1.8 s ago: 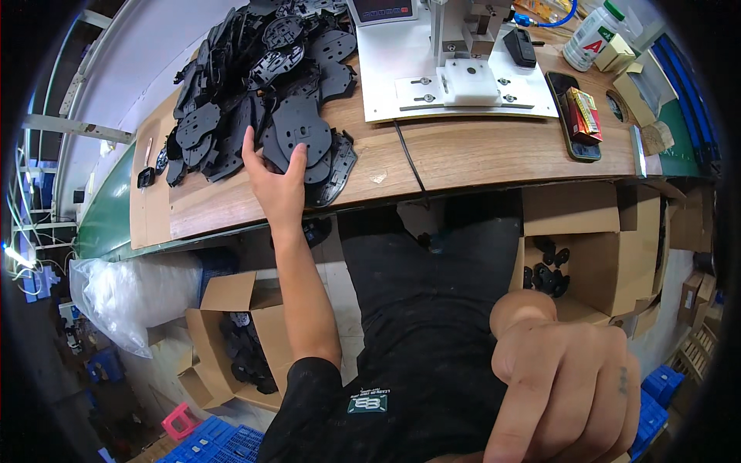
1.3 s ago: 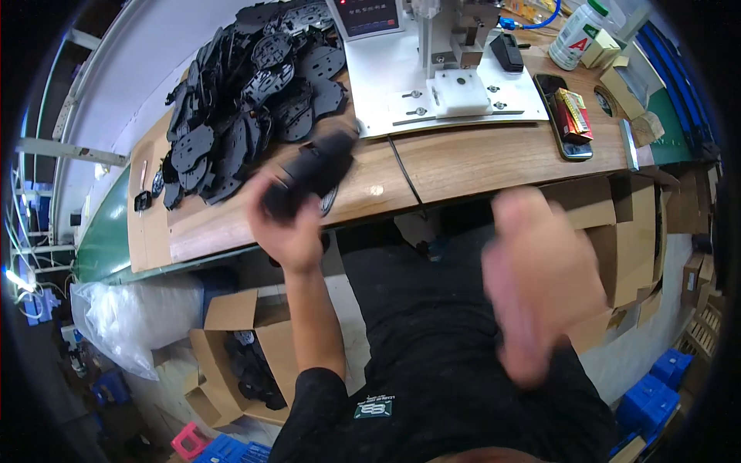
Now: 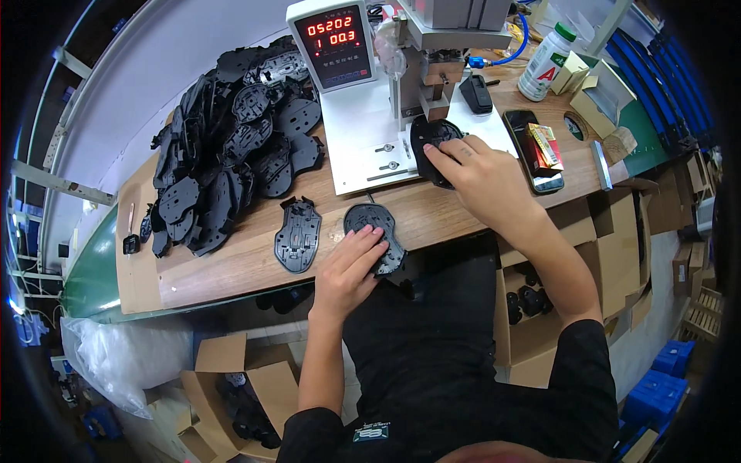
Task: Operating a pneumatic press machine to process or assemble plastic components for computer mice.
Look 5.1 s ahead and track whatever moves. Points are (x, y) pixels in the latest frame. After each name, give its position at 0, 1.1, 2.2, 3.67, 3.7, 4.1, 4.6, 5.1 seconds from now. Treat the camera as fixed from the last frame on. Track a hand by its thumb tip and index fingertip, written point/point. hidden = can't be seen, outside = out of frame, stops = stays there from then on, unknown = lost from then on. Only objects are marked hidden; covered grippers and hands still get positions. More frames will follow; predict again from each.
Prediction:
black plastic mouse base plate: (375, 235) (361, 232) (383, 246) (428, 160) (428, 162) (438, 174) (431, 161) (433, 156)
black plastic mouse base plate: (298, 235) (298, 235) (298, 235) (298, 235) (298, 235) (298, 235) (301, 235) (312, 253)
left hand: (371, 269)/(384, 242) (366, 259)/(367, 237) (369, 270)/(381, 252) (406, 191)/(428, 174) (407, 190)/(427, 174) (383, 220)/(387, 204) (312, 258)/(298, 230) (320, 278)/(309, 253)
right hand: (453, 170)/(434, 149) (447, 178)/(429, 155) (451, 181)/(434, 158) (455, 214)/(451, 174) (453, 215)/(448, 175) (458, 202)/(440, 174) (450, 183)/(432, 161) (446, 181)/(433, 160)

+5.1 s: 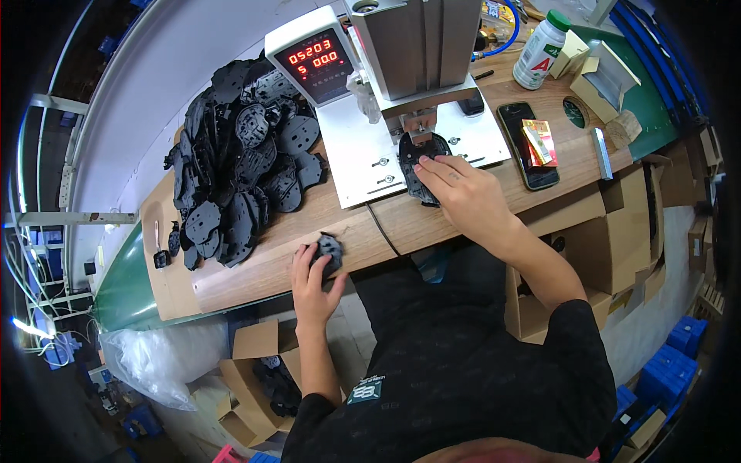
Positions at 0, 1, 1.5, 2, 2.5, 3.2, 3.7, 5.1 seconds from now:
black plastic mouse base plate: (425, 166) (426, 165) (424, 167) (422, 167) (422, 165) (482, 308) (454, 312) (444, 310)
black plastic mouse base plate: (328, 255) (323, 244) (308, 239) (325, 239) (335, 237) (420, 174) stops
left hand: (337, 275)/(325, 255) (329, 262)/(319, 244) (311, 260)/(305, 247) (324, 262)/(325, 248) (328, 260)/(334, 243) (405, 192)/(418, 178) (405, 195)/(424, 176) (397, 196)/(420, 175)
right hand: (438, 188)/(425, 170) (440, 188)/(424, 167) (438, 191)/(422, 169) (436, 190)/(422, 171) (438, 187)/(422, 168) (475, 319)/(465, 305) (444, 306)/(436, 307) (447, 313)/(442, 314)

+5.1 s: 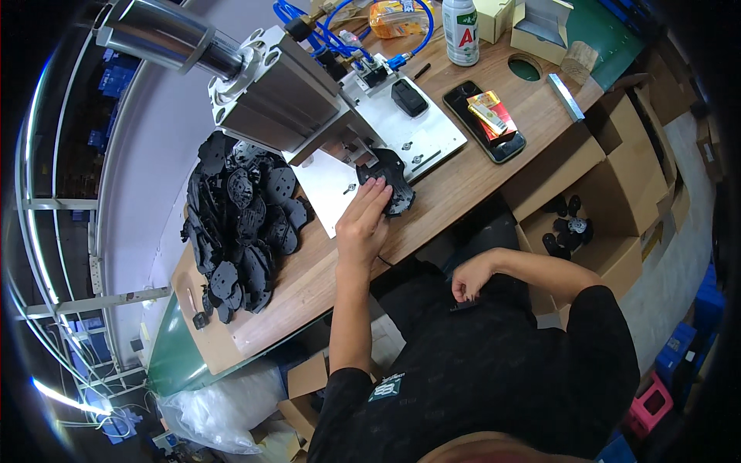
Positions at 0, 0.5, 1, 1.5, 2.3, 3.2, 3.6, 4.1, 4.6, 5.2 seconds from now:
black plastic mouse base plate: (464, 303) (447, 313) (472, 227) outside (540, 204) hidden hidden hidden hidden hidden
black plastic mouse base plate: (387, 181) (384, 181) (387, 180) (393, 173) (414, 178) hidden hidden hidden hidden hidden
black plastic mouse base plate: hidden hidden hidden hidden hidden hidden hidden hidden (391, 246) (421, 217)
black plastic mouse base plate: (241, 188) (241, 188) (241, 188) (241, 188) (241, 188) (241, 188) (241, 188) (234, 188) (381, 286) (328, 268)
left hand: (376, 211)/(388, 186) (372, 212)/(385, 186) (377, 211)/(388, 187) (390, 204)/(396, 181) (412, 210)/(414, 191) (287, 221)/(246, 211) (282, 204)/(238, 185) (264, 212)/(247, 195) (379, 304)/(386, 286) (339, 286)/(329, 272)
right hand: (467, 306)/(464, 308) (437, 311)/(435, 311) (440, 270)/(439, 266) outside (485, 154)/(479, 159) (609, 230)/(601, 228) (558, 240)/(550, 244) (546, 228)/(541, 228) (412, 287)/(387, 279) (446, 239)/(421, 224)

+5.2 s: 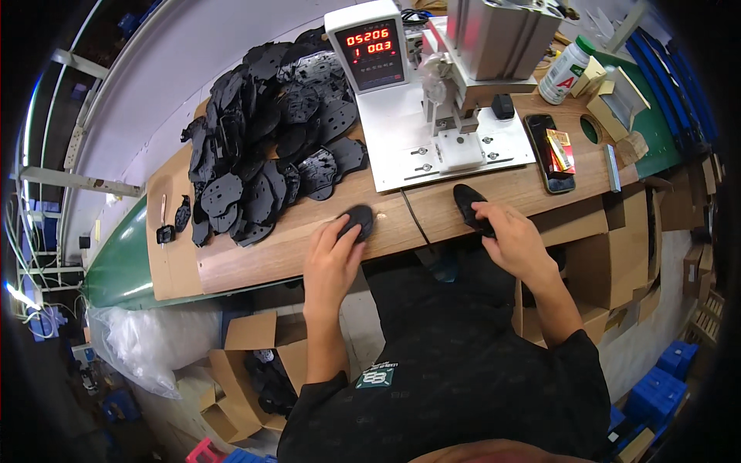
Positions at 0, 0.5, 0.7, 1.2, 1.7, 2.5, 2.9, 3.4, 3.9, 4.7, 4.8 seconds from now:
black plastic mouse base plate: (474, 208) (474, 164) (468, 167) (462, 157) (461, 158) (460, 160) (459, 158) (463, 156) (569, 279) hidden hidden
black plastic mouse base plate: (355, 223) (367, 214) (365, 213) (369, 216) (374, 227) (380, 220) (382, 216) (414, 216) (463, 156) stops
left hand: (356, 248)/(353, 227) (389, 247)/(377, 227) (391, 245)/(379, 225) (377, 262)/(368, 226) (381, 261)/(374, 240) (367, 244)/(378, 220) (367, 240)/(379, 216) (397, 227)/(409, 213) (445, 174)/(463, 160) (446, 179)/(458, 164) (447, 183)/(457, 166)
right hand: (486, 238)/(475, 214) (489, 187)/(471, 170) (484, 188)/(466, 172) (476, 183)/(456, 162) (478, 187)/(454, 163) (468, 190)/(453, 164) (468, 189)/(453, 164) (476, 184)/(464, 158) (566, 281)/(569, 269) (472, 197)/(458, 162) (475, 190)/(457, 158)

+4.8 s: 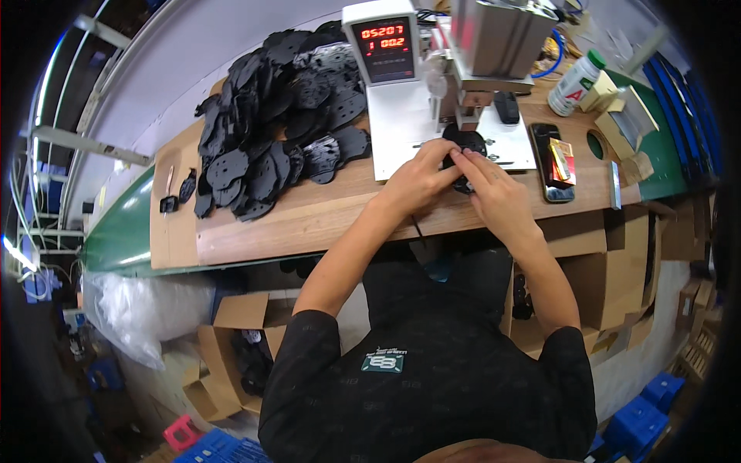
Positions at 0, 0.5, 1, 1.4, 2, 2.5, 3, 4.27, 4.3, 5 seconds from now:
black plastic mouse base plate: (465, 154) (460, 157) (458, 158) (458, 158) (500, 168) (566, 284) hidden hidden hidden hidden
black plastic mouse base plate: (321, 159) (327, 159) (360, 180) (360, 183) (442, 176) (461, 158) (462, 157) (461, 157) (460, 157) (494, 165)
black plastic mouse base plate: hidden hidden hidden hidden hidden hidden (298, 169) (300, 181) (295, 179) (311, 136)
left hand: (445, 180)/(457, 164) (342, 175)/(323, 153) (352, 204)/(360, 186) (348, 205)/(354, 188) (419, 193)/(435, 181) (442, 177)/(462, 167) (443, 179)/(462, 167) (298, 197)/(299, 190) (282, 196)/(285, 189) (321, 147)/(298, 147)
right hand: (472, 190)/(456, 156) (471, 192)/(459, 162) (467, 192)/(457, 163) (466, 191)/(457, 164) (508, 190)/(502, 160) (568, 286)/(579, 274) (470, 202)/(462, 163) (476, 196)/(466, 165) (475, 195)/(465, 165) (498, 186)/(497, 165)

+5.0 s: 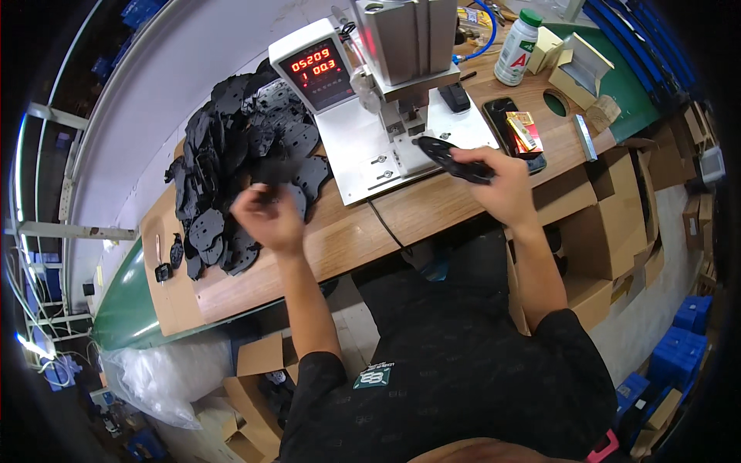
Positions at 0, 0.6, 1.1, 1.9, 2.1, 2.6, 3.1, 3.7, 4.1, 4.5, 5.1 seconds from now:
black plastic mouse base plate: (455, 160) (574, 265) hidden hidden hidden hidden hidden hidden hidden hidden hidden
black plastic mouse base plate: (273, 177) (421, 160) (423, 160) (424, 159) (427, 158) (426, 159) (423, 161) (560, 231) hidden hidden hidden
black plastic mouse base plate: hidden (273, 217) (273, 217) (273, 217) (291, 227) (320, 257) (359, 225) (416, 160) stops
left hand: (286, 185)/(264, 191) (420, 184)/(415, 183) (415, 184)/(407, 184) (293, 245)/(270, 230) (319, 266)/(300, 247) (328, 283)/(322, 260) (344, 251)/(352, 227) (405, 183)/(414, 167) (414, 185)/(423, 168) (410, 185)/(420, 166) (288, 187)/(268, 174)
right hand: (467, 178)/(460, 157) (572, 267)/(577, 253) (493, 204)/(493, 174) (451, 186)/(431, 164) (455, 185)/(433, 164) (448, 185)/(432, 165) (443, 186)/(429, 166) (558, 237)/(560, 231) (552, 231)/(562, 212) (442, 197)/(430, 162) (442, 192)/(429, 165)

